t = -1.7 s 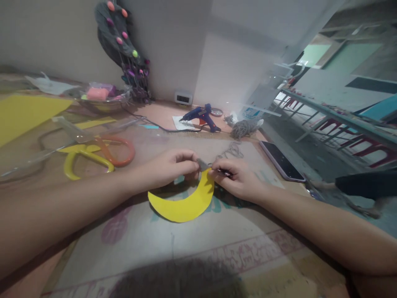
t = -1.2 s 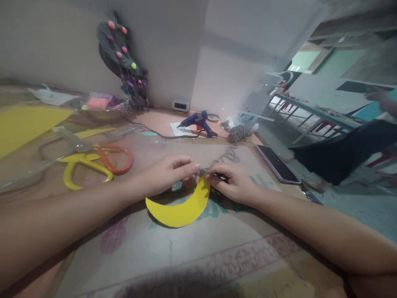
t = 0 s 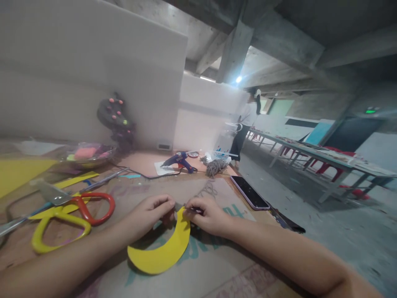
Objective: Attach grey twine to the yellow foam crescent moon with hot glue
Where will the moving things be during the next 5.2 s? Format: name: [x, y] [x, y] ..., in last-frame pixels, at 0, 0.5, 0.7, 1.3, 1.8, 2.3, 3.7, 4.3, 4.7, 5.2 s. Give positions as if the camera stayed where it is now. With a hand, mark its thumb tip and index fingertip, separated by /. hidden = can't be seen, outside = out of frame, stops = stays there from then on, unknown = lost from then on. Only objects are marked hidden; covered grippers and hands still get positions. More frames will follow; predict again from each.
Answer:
yellow foam crescent moon: [166, 257] [170, 257] [169, 258] [174, 260] [169, 254] [168, 256] [153, 272] [151, 273] [151, 274] [148, 277]
pink thread snips: [195, 210] [197, 211] [196, 211] [198, 208] [197, 208] [197, 208] [184, 212] stops
right hand: [185, 215]/[185, 219] [186, 214]/[186, 218] [186, 213]/[187, 218] [187, 210]/[189, 216] [187, 210]/[188, 215] [186, 210]/[188, 216] [185, 215]/[180, 206] stops

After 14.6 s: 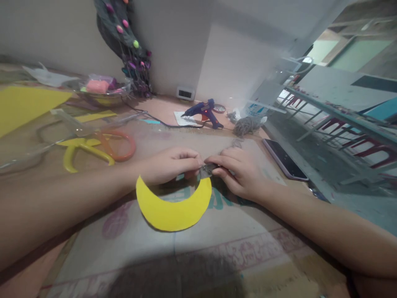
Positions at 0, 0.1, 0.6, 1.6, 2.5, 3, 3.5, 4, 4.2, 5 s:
yellow foam crescent moon: [174, 217] [174, 217] [174, 216] [171, 216] [170, 217] [174, 216] [186, 203] [187, 198] [188, 196] [192, 193]
pink thread snips: [211, 166] [211, 166] [212, 167] [210, 168] [209, 169] [212, 166] [223, 171] [226, 169] [227, 169] [231, 169]
left hand: [205, 165]/[193, 176] [205, 165]/[193, 177] [205, 164]/[193, 176] [205, 165]/[194, 175] [206, 166]/[195, 176] [206, 165]/[193, 176] [201, 149]/[194, 164] [208, 158]/[204, 163] [206, 156]/[203, 163] [205, 154]/[197, 166]
right hand: [214, 171]/[206, 164] [213, 171]/[206, 164] [214, 172]/[206, 164] [213, 171]/[206, 164] [212, 173]/[205, 165] [215, 170]/[207, 163] [207, 181]/[214, 168] [212, 172]/[214, 175] [213, 170]/[214, 172] [219, 165]/[217, 169]

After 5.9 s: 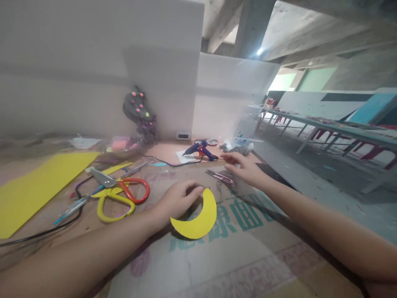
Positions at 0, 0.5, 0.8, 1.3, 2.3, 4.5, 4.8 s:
yellow foam crescent moon: [201, 226] [201, 228] [201, 229] [200, 226] [197, 213] [199, 226] [200, 225]
blue hot glue gun: [200, 148] [200, 149] [207, 145] [236, 165] [230, 180] hidden [200, 153]
left hand: [204, 188]/[200, 198] [203, 189]/[200, 199] [204, 190]/[200, 199] [202, 187]/[199, 198] [194, 181]/[194, 186] [202, 189]/[198, 198] [202, 188]/[198, 197]
right hand: [225, 165]/[220, 157] [200, 158]/[203, 151] [205, 153]/[206, 152] [228, 173]/[224, 173] [222, 186]/[224, 186] unknown

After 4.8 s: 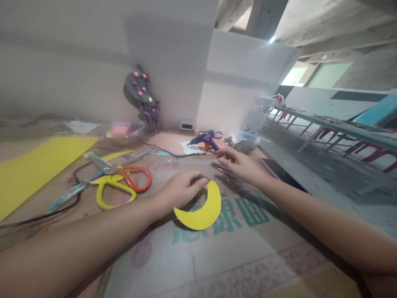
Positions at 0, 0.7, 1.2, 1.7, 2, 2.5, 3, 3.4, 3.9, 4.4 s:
yellow foam crescent moon: [204, 218] [202, 219] [201, 226] [201, 229] [201, 230] stops
blue hot glue gun: [205, 139] [205, 139] [205, 139] [205, 139] [205, 139] [200, 134] [188, 138] [195, 135] [198, 138] [196, 138]
left hand: [208, 181]/[203, 189] [208, 181]/[203, 190] [210, 186]/[204, 195] [211, 189]/[206, 197] stops
right hand: [219, 159]/[216, 155] [217, 178]/[217, 179] [217, 177]/[218, 179] [234, 151]/[231, 149] [220, 140]/[220, 144] [204, 140]/[206, 139] [191, 148]/[197, 143] [197, 145]/[201, 140] [198, 146]/[204, 144] [200, 146]/[202, 142]

